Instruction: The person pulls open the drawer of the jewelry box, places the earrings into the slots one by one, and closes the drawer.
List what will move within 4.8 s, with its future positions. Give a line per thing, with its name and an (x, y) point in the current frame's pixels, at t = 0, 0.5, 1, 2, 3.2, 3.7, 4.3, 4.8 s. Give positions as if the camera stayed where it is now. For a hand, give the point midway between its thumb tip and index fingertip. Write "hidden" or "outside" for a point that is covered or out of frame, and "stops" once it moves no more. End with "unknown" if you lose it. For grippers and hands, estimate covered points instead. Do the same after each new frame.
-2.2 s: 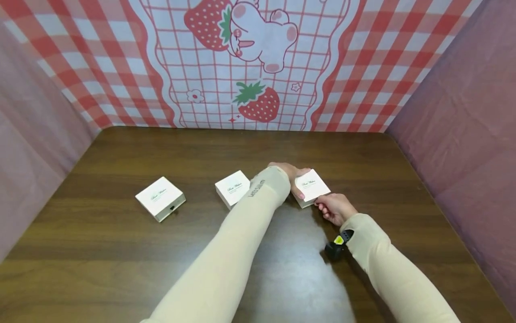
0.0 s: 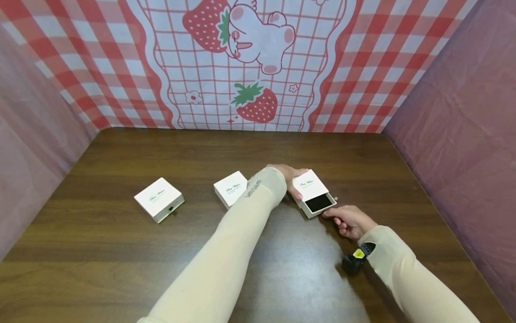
right hand: (331, 215) (332, 218) (334, 223) (335, 228) (334, 231) (340, 224) (361, 205) (360, 202)

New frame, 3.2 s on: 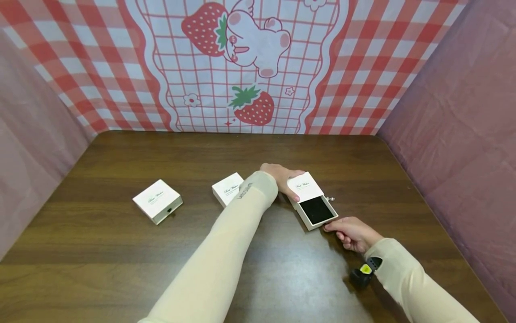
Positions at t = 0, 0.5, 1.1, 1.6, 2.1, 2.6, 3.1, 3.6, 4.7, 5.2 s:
right hand: (331, 230) (336, 223) (357, 204) (356, 201) (353, 195) (345, 198) (337, 200) (336, 200) (343, 205) (340, 207)

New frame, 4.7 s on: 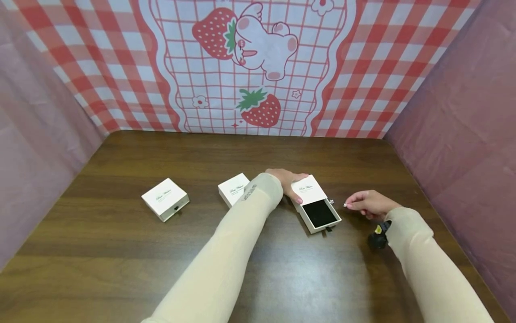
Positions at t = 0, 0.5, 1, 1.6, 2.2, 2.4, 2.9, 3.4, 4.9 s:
small flower-shaped stud earring: (345, 205) (343, 208) (338, 204) (331, 213) (329, 215) (328, 215) (327, 216) stops
right hand: (349, 207) (345, 209) (342, 204) (335, 212) (333, 214) (333, 215) (332, 215) (333, 213) (341, 198)

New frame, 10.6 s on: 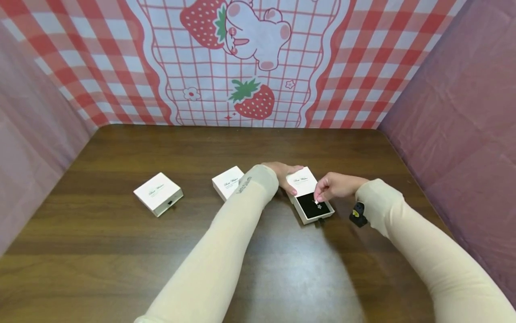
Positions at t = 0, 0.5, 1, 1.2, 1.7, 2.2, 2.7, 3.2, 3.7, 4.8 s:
right hand: (322, 201) (319, 206) (316, 209) (317, 209) (315, 208) (314, 207) (317, 205) (331, 228) (325, 225) (322, 221)

